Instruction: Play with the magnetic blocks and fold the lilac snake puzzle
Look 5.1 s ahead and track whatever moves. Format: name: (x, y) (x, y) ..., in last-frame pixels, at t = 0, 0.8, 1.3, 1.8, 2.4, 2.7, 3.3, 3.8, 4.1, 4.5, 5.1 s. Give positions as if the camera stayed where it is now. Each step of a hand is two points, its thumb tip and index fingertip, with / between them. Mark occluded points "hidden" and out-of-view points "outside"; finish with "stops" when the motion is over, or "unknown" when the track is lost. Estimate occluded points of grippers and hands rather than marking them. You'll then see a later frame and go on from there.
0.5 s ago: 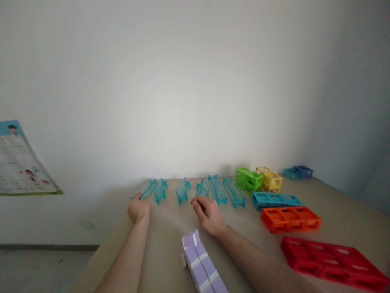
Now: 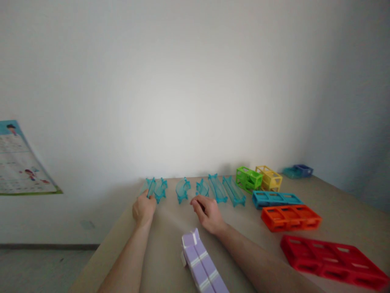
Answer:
lilac snake puzzle: (202, 263) (205, 240) (201, 214) (199, 215) (196, 216) (196, 215) (190, 219) (193, 226) (191, 225) (195, 225) (196, 222)
left hand: (153, 197)/(152, 192) (189, 195)/(191, 201) (198, 210)/(208, 207) (196, 210)/(206, 209) (198, 214)/(205, 218) (202, 218)/(203, 211) (196, 201)/(203, 216) (202, 217)/(204, 224) (201, 218)/(204, 217) (206, 219)/(205, 215) (206, 220)/(203, 215)
right hand: (194, 201)/(191, 208) (199, 216)/(200, 215) (213, 197)/(207, 194) (210, 202)/(208, 201) (213, 201)/(209, 201) (209, 206)/(209, 207) (208, 204)/(205, 198) (213, 200)/(207, 194) (212, 201)/(206, 199) (209, 200)/(206, 197) (210, 198)/(209, 194)

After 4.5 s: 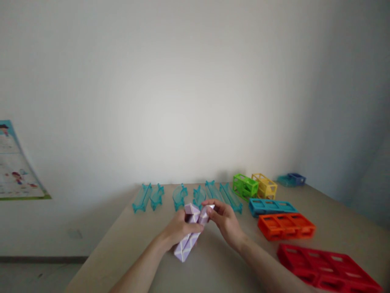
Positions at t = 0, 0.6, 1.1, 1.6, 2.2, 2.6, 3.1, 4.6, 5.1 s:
lilac snake puzzle: (192, 233) (193, 230) (199, 223) (193, 215) (201, 210) (202, 210) (207, 210) (204, 240) (201, 241)
left hand: (203, 227)/(202, 223) (203, 227)/(200, 222) (194, 204)/(192, 213) (179, 194)/(183, 196) (191, 199)/(197, 206) (194, 202)/(195, 212) (189, 199)/(192, 201) (193, 203)/(190, 196) (189, 205)/(192, 200)
right hand: (207, 207)/(203, 204) (207, 204)/(206, 201) (216, 201)/(213, 202) (205, 210)/(203, 205) (207, 209)/(206, 204) (201, 210)/(204, 210) (203, 209)/(207, 207) (195, 222)/(199, 205) (195, 225)/(196, 212)

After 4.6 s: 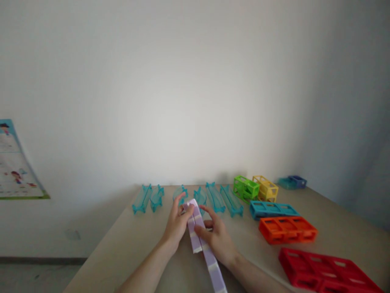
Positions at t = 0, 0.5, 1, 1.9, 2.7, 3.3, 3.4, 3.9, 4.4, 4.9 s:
lilac snake puzzle: (204, 243) (201, 244) (204, 231) (200, 241) (224, 226) (218, 205) (217, 206) (220, 218) (221, 217) (218, 209)
left hand: (194, 205)/(190, 197) (190, 207)/(193, 202) (183, 206)/(189, 206) (196, 208)/(196, 205) (185, 203)/(188, 200) (191, 211)/(200, 211) (194, 214)/(204, 212) (211, 242)/(211, 219) (216, 249)/(216, 225) (203, 224)/(203, 211)
right hand: (195, 224)/(199, 207) (195, 227)/(197, 214) (203, 223)/(193, 212) (194, 226)/(198, 218) (213, 212)/(203, 212) (219, 201)/(210, 214) (221, 199)/(210, 214) (223, 204)/(218, 217) (220, 207)/(217, 217) (217, 204)/(217, 222)

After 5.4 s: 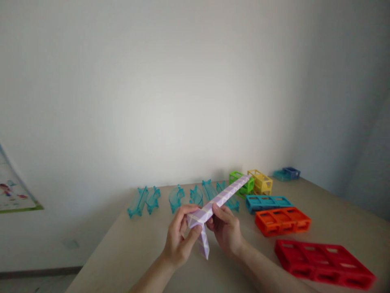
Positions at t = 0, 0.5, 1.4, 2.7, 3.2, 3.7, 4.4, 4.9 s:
left hand: (198, 226)/(196, 210) (198, 227)/(198, 209) (196, 222)/(193, 203) (197, 226)/(196, 211) (196, 221)/(195, 211) (197, 220)/(199, 212) (195, 219)/(200, 209) (196, 218)/(198, 212)
right hand: (213, 203)/(212, 219) (214, 203)/(213, 219) (214, 200)/(214, 215) (208, 205)/(206, 220) (205, 203)/(205, 216) (208, 199)/(210, 201) (206, 198)/(210, 201) (203, 204)/(210, 197)

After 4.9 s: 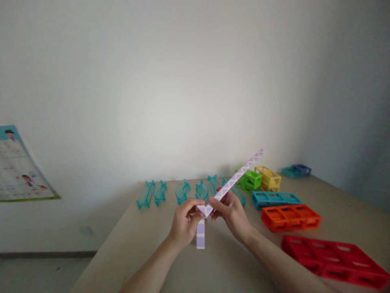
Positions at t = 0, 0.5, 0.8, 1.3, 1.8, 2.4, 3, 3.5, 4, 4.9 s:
lilac snake puzzle: (221, 194) (232, 187) (232, 189) (243, 188) (233, 188) (235, 217) (235, 204) (223, 196) (232, 191) (242, 206)
left hand: (203, 211)/(205, 205) (202, 206)/(203, 204) (200, 203)/(204, 203) (200, 200)/(205, 204) (201, 202)/(205, 202) (196, 196)/(200, 201) (196, 203)/(195, 189) (205, 215)/(199, 193) (198, 204)/(201, 194) (198, 204)/(198, 194)
right hand: (210, 197)/(216, 191) (212, 200)/(220, 190) (213, 199)/(221, 190) (214, 200)/(223, 191) (213, 201)/(216, 194) (210, 210)/(208, 197) (216, 204)/(214, 194) (223, 197)/(219, 186) (218, 193)/(220, 189) (218, 208)/(218, 201)

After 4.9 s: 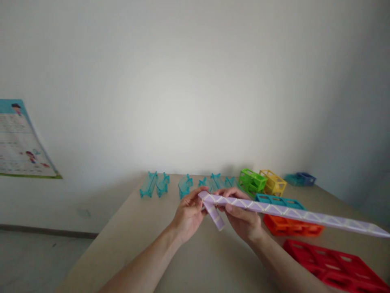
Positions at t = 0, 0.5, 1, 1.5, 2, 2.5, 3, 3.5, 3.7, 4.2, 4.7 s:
lilac snake puzzle: (253, 206) (251, 202) (248, 202) (249, 204) (248, 204) (247, 203) (240, 191) (249, 200) (251, 205) (247, 187) (226, 196)
left hand: (206, 199)/(206, 189) (205, 201)/(207, 191) (205, 203)/(205, 193) (205, 200)/(206, 191) (206, 199)/(211, 194) (203, 197)/(208, 198) (210, 205)/(207, 196) (207, 200)/(207, 192) (204, 197)/(211, 197) (209, 200)/(219, 210) (216, 215)/(229, 228)
right hand: (228, 206)/(228, 199) (231, 203)/(229, 197) (229, 202)/(229, 196) (227, 201)/(228, 196) (222, 201)/(222, 193) (222, 201)/(221, 193) (223, 196)/(225, 187) (219, 200)/(221, 191) (216, 199)/(218, 194) (226, 198)/(229, 185) (231, 200)/(219, 183)

